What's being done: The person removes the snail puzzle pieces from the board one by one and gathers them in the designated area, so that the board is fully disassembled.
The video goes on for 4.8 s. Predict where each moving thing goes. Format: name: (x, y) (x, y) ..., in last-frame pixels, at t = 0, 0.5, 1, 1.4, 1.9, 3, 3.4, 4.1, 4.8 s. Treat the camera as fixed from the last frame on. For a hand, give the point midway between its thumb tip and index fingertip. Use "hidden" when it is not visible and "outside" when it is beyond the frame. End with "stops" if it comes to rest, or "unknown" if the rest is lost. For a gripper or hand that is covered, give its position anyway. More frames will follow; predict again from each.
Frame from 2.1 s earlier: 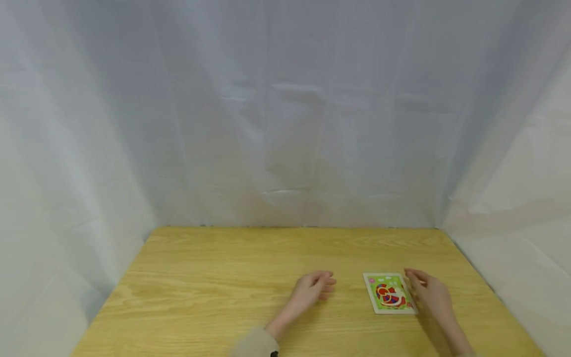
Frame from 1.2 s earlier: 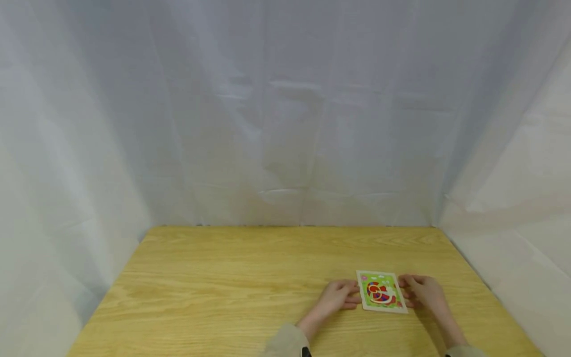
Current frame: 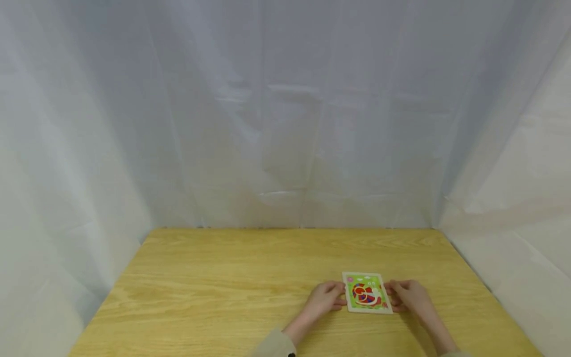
wooden snail puzzle board: (368, 293) (359, 293) (350, 294) (344, 295) (335, 296) (311, 295) (305, 296) stops
left hand: (335, 282) (327, 282) (317, 282) (310, 283) (300, 284) (278, 285) (271, 286) (267, 289) (263, 278)
right hand: (378, 281) (371, 282) (362, 282) (356, 284) (346, 285) (324, 284) (317, 285) (314, 288) (299, 286)

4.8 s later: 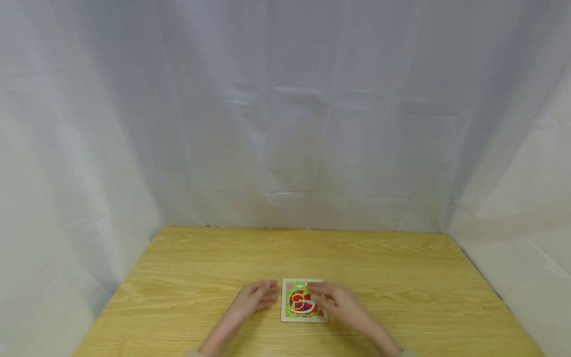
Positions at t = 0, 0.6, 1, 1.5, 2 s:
left hand: (266, 278) (270, 271) (277, 272) (281, 274) (281, 275)
right hand: (301, 288) (291, 305) stops

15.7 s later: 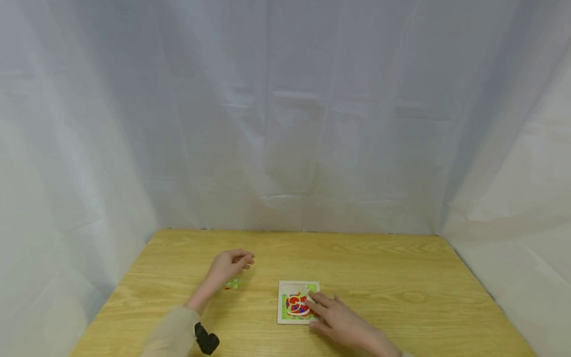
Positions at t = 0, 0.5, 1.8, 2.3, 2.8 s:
left hand: (246, 254) (270, 256) (299, 280) stops

